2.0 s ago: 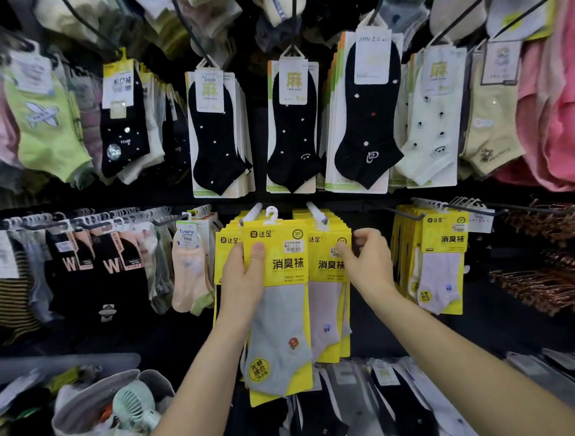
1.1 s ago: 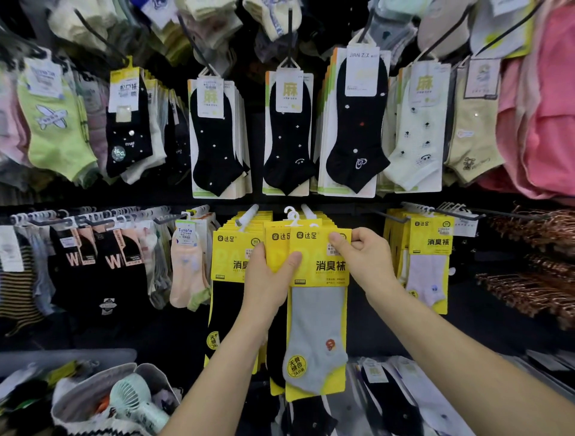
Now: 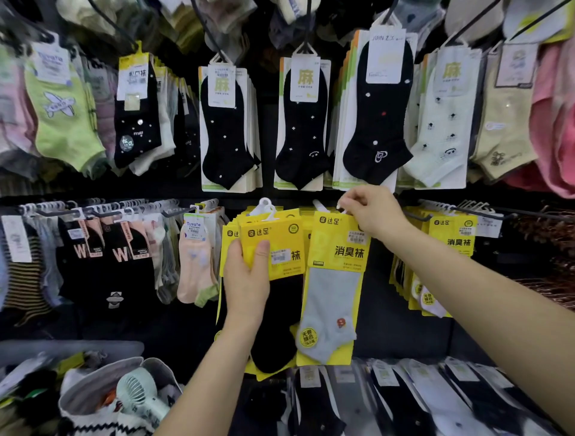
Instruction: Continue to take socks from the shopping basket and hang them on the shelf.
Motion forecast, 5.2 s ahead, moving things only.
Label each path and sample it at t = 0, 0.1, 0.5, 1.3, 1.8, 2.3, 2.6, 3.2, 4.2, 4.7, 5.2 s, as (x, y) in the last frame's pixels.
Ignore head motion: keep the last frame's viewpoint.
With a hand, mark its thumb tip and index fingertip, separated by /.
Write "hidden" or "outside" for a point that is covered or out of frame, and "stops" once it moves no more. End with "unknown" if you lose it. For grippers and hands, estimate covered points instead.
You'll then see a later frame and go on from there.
black socks on yellow card: (277, 297) (274, 298) (276, 304) (337, 303) (336, 296) (342, 299) (346, 301) (353, 306) hidden hidden hidden
grey socks on yellow card: hidden hidden hidden (274, 291) (283, 295) (335, 306) (333, 297) (325, 301) (321, 302) (318, 301) (316, 309)
left hand: (262, 238)/(262, 240) (257, 237)/(257, 238) (262, 240)/(261, 240) (249, 233)/(255, 245) (270, 230)/(272, 249) (322, 244)/(325, 247) (315, 241)/(302, 234) (317, 251)/(300, 229) (322, 250)/(316, 236) (321, 263)/(308, 249) (335, 235)/(323, 223)
right hand: (342, 198)/(338, 206) (333, 205)/(330, 212) (336, 201)/(338, 209) (349, 217)/(350, 224) (339, 225)/(350, 226) (355, 229)/(356, 235) (346, 225)/(348, 233) (338, 243)/(353, 234) (335, 264)/(341, 243) (331, 270)/(342, 248) (353, 224)/(329, 233)

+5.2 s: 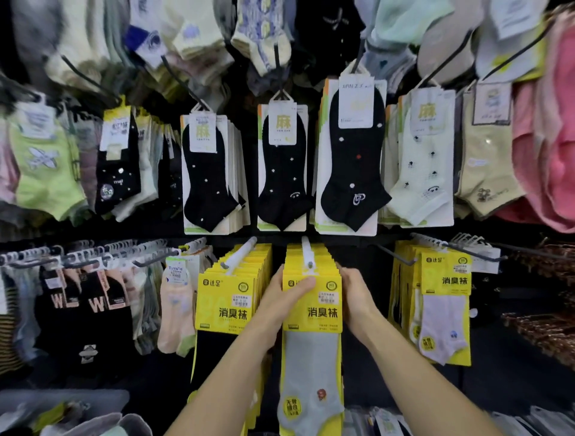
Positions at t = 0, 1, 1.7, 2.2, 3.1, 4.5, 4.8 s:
grey socks on yellow card: (312, 351) (314, 380) stops
left hand: (317, 281)/(306, 266) outside outside outside outside outside outside
right hand: (338, 267)/(312, 277) outside outside outside outside outside outside

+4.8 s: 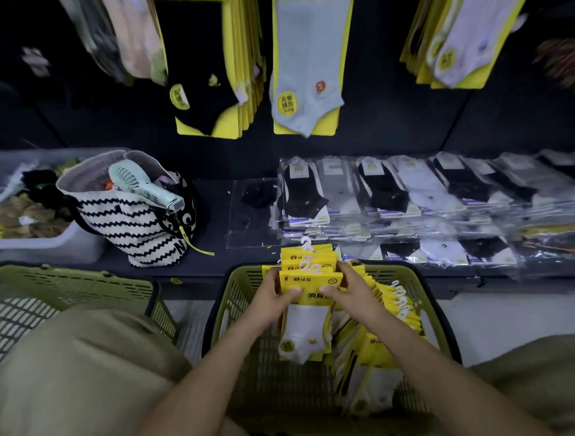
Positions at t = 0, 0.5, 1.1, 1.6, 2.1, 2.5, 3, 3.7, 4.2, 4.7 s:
white butterfly socks on yellow card: (307, 315) (334, 244) (356, 104) (324, 3) outside outside hidden hidden hidden hidden
white butterfly socks on yellow card: hidden (287, 198) (291, 137) (223, 6) (224, 21) (237, 29) (301, 58) (319, 48) (315, 40) hidden
pale pink socks on yellow card: hidden hidden hidden hidden hidden hidden hidden outside outside (290, 4)
lavender socks on yellow card: hidden hidden (269, 155) (175, 35) (171, 42) (179, 50) (232, 68) (165, 46) (149, 49) (229, 53)
left hand: (299, 289)/(287, 269) (320, 203)/(305, 180) (297, 22)/(293, 18) outside outside outside outside outside outside outside
right hand: (318, 285)/(328, 262) (335, 195)/(350, 199) (371, 38)/(371, 25) outside outside outside outside outside outside outside

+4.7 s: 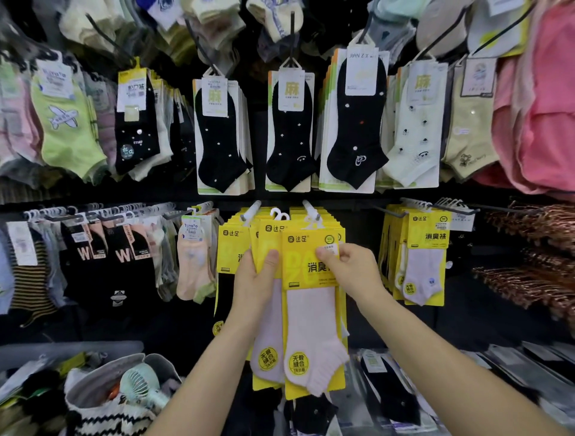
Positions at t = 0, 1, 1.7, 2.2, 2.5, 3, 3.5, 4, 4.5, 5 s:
pale pink socks on yellow card: (314, 310) (323, 298) (321, 295) (309, 290) stops
lavender socks on yellow card: (270, 319) (248, 288) (248, 288) (269, 295) (314, 319) (390, 332) (425, 304) (432, 303) (399, 275) (434, 289)
lavender socks on yellow card: hidden hidden hidden hidden hidden (347, 260) (387, 319) (387, 316) (364, 298) (391, 305)
left hand: (271, 247)/(273, 244) (230, 232)/(230, 232) (231, 234)/(231, 235) (257, 237)/(258, 234) (308, 261)/(307, 252) (361, 266)/(366, 261) (380, 261)/(387, 262) (371, 257)/(378, 257) (342, 241)/(352, 240) (377, 249)/(377, 242)
right hand: (321, 245)/(326, 260) (333, 235)/(339, 257) (325, 256)/(348, 250) (332, 259)/(350, 253) (328, 255)/(340, 259) (398, 245)/(399, 244) (411, 221)/(412, 229) (412, 217)/(414, 226) (395, 212)/(395, 218) (391, 229)/(399, 228)

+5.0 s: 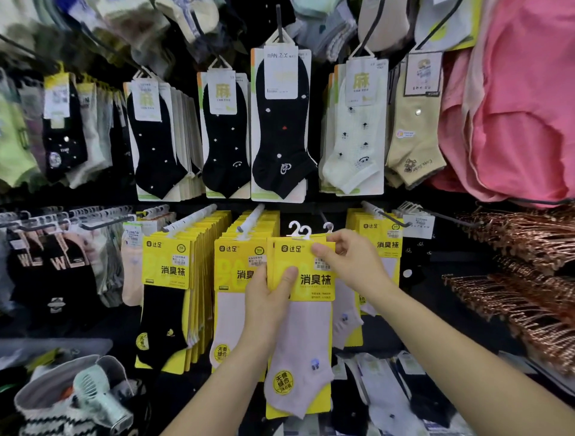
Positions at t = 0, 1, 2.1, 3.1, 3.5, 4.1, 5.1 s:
lavender socks on yellow card: (301, 325) (334, 287) hidden hidden hidden hidden hidden
black socks on yellow card: hidden (287, 329) (326, 287) (323, 349) stops
left hand: (291, 265)/(292, 258) (274, 270)/(278, 266) (313, 273)/(292, 260) outside outside outside outside
right hand: (313, 242)/(324, 242) (344, 227)/(341, 232) (334, 216)/(334, 224) outside outside outside outside

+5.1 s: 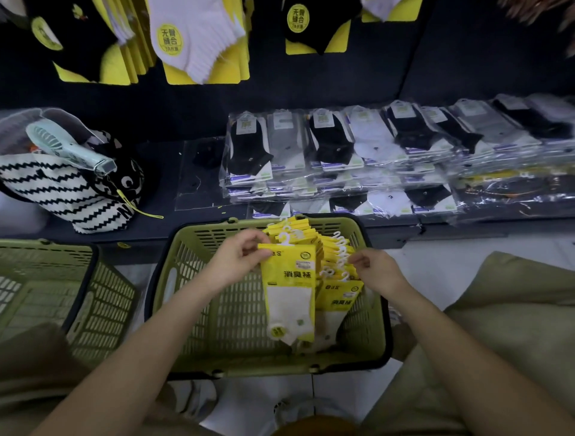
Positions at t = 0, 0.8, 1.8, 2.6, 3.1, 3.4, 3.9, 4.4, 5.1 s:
cream socks on yellow card: (289, 292) (310, 297) (265, 296) (286, 323) (278, 325) (270, 289) (273, 195) (325, 53) outside
bunch of socks on yellow cards, lavender in front: (334, 310) (334, 310) (312, 325) (274, 305) (271, 305) (256, 249) (212, 103) outside outside
left hand: (268, 252)/(269, 247) (302, 274)/(301, 266) (252, 277)/(254, 268) (271, 337)/(262, 300) (273, 323)/(263, 300) (269, 274)/(257, 256) (266, 132)/(249, 122) outside outside
right hand: (361, 265)/(348, 262) (326, 282)/(332, 267) (322, 305)/(317, 281) (289, 313)/(293, 288) (279, 317)/(286, 293) (271, 270)/(292, 246) (284, 132)/(292, 131) outside outside

